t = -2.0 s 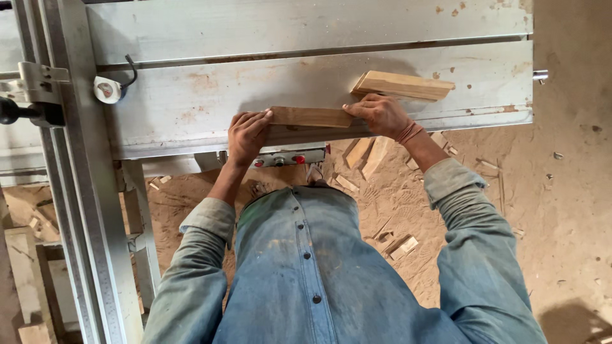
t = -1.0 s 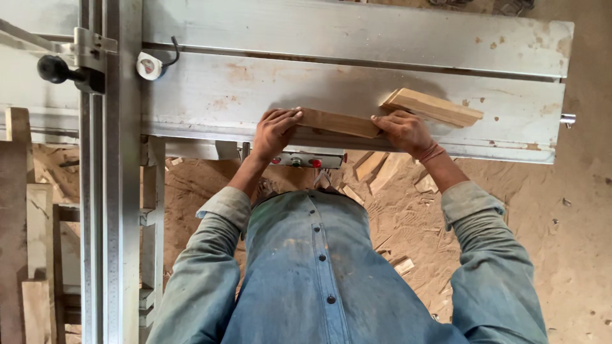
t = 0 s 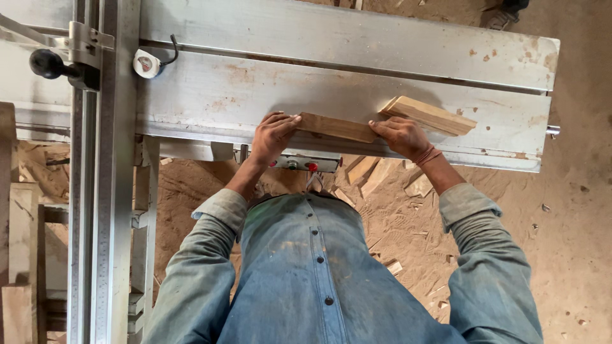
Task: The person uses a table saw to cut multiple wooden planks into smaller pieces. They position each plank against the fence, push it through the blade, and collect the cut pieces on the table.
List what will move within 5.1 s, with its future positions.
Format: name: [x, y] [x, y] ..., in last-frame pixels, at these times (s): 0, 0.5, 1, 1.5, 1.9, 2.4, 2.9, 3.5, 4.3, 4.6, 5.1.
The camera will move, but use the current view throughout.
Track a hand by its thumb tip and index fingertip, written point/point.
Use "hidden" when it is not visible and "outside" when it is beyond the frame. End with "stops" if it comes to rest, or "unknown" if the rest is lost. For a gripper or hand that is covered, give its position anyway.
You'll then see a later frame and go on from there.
left hand: [296, 128]/[300, 118] [296, 127]/[299, 119] [295, 129]/[298, 115] [292, 129]/[296, 116] [285, 130]/[292, 118] [284, 128]/[289, 119] [289, 130]/[286, 124] [282, 129]/[297, 121] [316, 133]/[337, 128] stops
right hand: [379, 129]/[370, 125] [377, 128]/[369, 125] [382, 128]/[369, 124] [384, 128]/[368, 124] [375, 136]/[362, 124] [356, 147]/[362, 123] [354, 149]/[358, 127] [355, 151]/[360, 128] [352, 152]/[359, 127] [358, 149]/[359, 128] [360, 149]/[389, 125]

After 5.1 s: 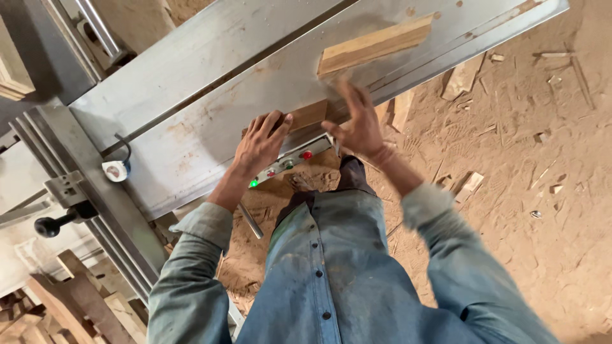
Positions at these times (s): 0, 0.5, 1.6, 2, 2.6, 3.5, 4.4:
brown angle-cut wood piece: [292, 120] [293, 119] [295, 120] [292, 115] [277, 123] [274, 123] [285, 97]
left hand: [280, 135]/[291, 116] [279, 138]/[290, 117] [284, 138]/[292, 114] [290, 130]/[301, 112] [270, 145]/[239, 126] [265, 143]/[241, 126] [275, 115]/[255, 96]
right hand: [326, 123]/[338, 82] [308, 143]/[331, 103] [316, 137]/[326, 108] [304, 126]/[301, 107] [315, 127]/[304, 107] [303, 126]/[303, 99] [378, 58]/[367, 23]

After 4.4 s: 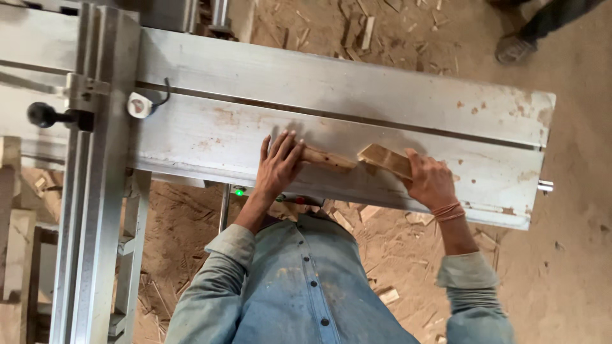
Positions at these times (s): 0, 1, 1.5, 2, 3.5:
brown angle-cut wood piece: [323, 158] [288, 132] [210, 118] [183, 108] [183, 108]
metal sliding saw table with fence: [258, 115] [134, 99] [96, 98] [60, 92] outside
left hand: [303, 162]/[301, 140] [117, 244]/[82, 236] [119, 253]/[82, 234] [103, 233]/[82, 222] [32, 84]/[63, 82]
right hand: [402, 178]/[410, 152] [281, 115]/[315, 86] [237, 126]/[224, 100] [193, 23]/[208, 2] outside

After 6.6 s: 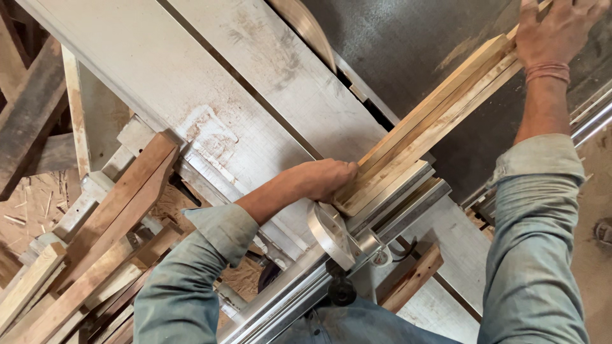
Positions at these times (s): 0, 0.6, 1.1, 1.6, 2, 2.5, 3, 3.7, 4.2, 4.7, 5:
bundle of long pale wooden planks: [447, 103] [474, 93] [464, 87] [430, 110] [454, 129] [459, 145] [551, 114] [565, 146] stops
bundle of short pale wood pieces: hidden hidden hidden hidden hidden hidden [382, 162] [380, 167] [372, 173] [591, 218] [535, 227]
metal sliding saw table with fence: [287, 143] [287, 143] [299, 132] [276, 139] [291, 149] [288, 154] [292, 155] [290, 154] [282, 167] [285, 195] [285, 195]
left hand: [338, 195]/[342, 178] [360, 198]/[349, 172] [361, 200]/[352, 172] [365, 196]/[355, 170] [364, 197]/[354, 171] [364, 196]/[355, 168] [363, 193]/[353, 166] [364, 193]/[355, 166] [348, 190]/[352, 170] [341, 184]/[361, 184] [344, 193]/[361, 195]

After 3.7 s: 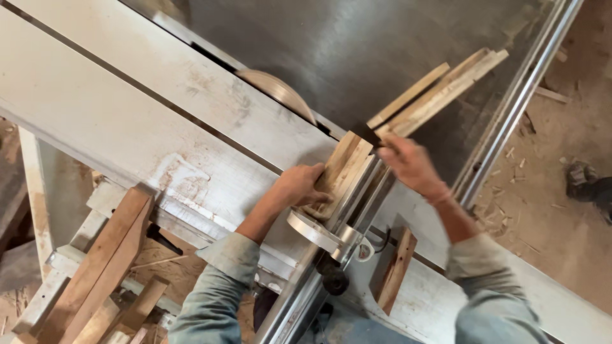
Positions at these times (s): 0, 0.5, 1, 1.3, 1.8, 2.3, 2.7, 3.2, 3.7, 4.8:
bundle of long pale wooden planks: [435, 94] [435, 94] [435, 94] [435, 94] [405, 95] [381, 110] [363, 154] [361, 165] [358, 172] [355, 170]
bundle of short pale wood pieces: [338, 177] [332, 180] [498, 165] [472, 192] hidden hidden hidden hidden hidden hidden
metal sliding saw table with fence: [258, 164] [254, 168] [264, 179] stops
left hand: [331, 199]/[317, 179] [316, 196]/[316, 181] [308, 190]/[326, 189] [313, 197]/[328, 199] [318, 199]/[332, 202] [304, 183]/[308, 184] [323, 191]/[323, 172] [324, 204]/[321, 188] [323, 229]/[316, 198] [310, 233]/[312, 200]
right hand: [382, 152]/[386, 137] [335, 165]/[348, 141] [518, 152]/[544, 146] [458, 131]/[510, 111] [393, 62]/[448, 45] [377, 78]/[415, 57] [354, 119]/[396, 93] [382, 99]/[389, 100] [380, 111]/[388, 103] [368, 118]/[384, 106]

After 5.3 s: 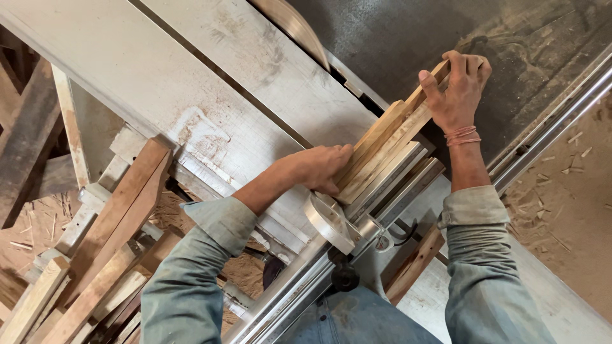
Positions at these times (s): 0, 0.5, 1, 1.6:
bundle of long pale wooden planks: [392, 135] [394, 134] [405, 132] [399, 125]
left hand: [339, 194]/[341, 159] [349, 205]/[344, 160] [349, 201]/[344, 159] [350, 189]/[346, 153]
right hand: [421, 74]/[443, 60] [428, 74]/[450, 54] [482, 146]/[485, 136] [458, 83]/[441, 53]

